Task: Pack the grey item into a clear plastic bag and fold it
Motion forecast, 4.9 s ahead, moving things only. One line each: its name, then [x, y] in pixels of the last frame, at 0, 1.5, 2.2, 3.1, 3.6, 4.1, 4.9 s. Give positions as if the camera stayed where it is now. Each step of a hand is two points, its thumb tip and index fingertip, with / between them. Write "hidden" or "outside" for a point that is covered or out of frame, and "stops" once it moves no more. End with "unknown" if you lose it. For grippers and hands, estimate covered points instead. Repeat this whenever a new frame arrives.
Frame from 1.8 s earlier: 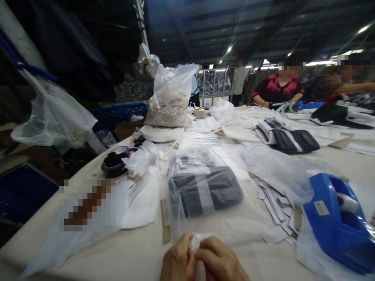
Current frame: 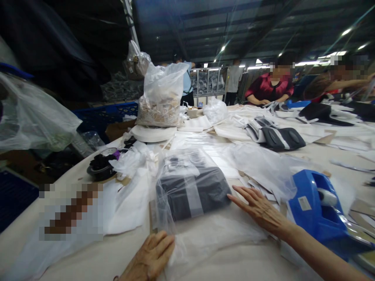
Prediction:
clear plastic bag containing grey padded item: [192, 195] [191, 197] [193, 199] [201, 203] [195, 200] [193, 201] [192, 198]
left hand: [155, 255]/[176, 244] [156, 234]/[160, 235] [156, 214]/[157, 218] [158, 209]/[156, 222] [158, 207]/[156, 219] [154, 205]/[154, 215] [201, 207]/[195, 211]
right hand: [247, 202]/[228, 197] [249, 229]/[244, 227] [234, 219]/[236, 234] unknown

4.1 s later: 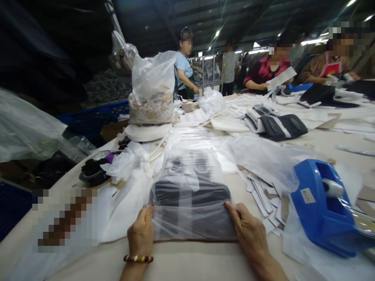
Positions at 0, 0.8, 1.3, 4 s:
left hand: [150, 209]/[151, 219] [197, 209]/[192, 213] [196, 201]/[192, 211] [195, 199]/[192, 208]
right hand: [229, 208]/[234, 218] [229, 208]/[234, 217] [234, 206]/[234, 218] [252, 244]/[262, 258]

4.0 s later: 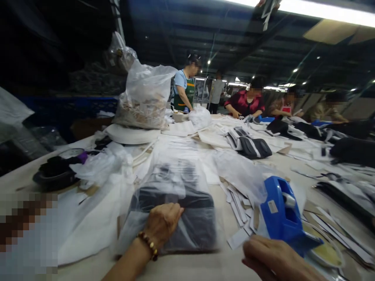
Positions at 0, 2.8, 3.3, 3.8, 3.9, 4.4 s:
clear plastic bag containing grey padded item: [174, 207] hidden hidden [172, 202] [171, 198] [168, 197]
right hand: [234, 249]/[242, 262] [323, 229]/[313, 235] [312, 259]/[306, 268] [168, 226]/[174, 239] [153, 215]/[155, 222] [158, 195]/[163, 192]

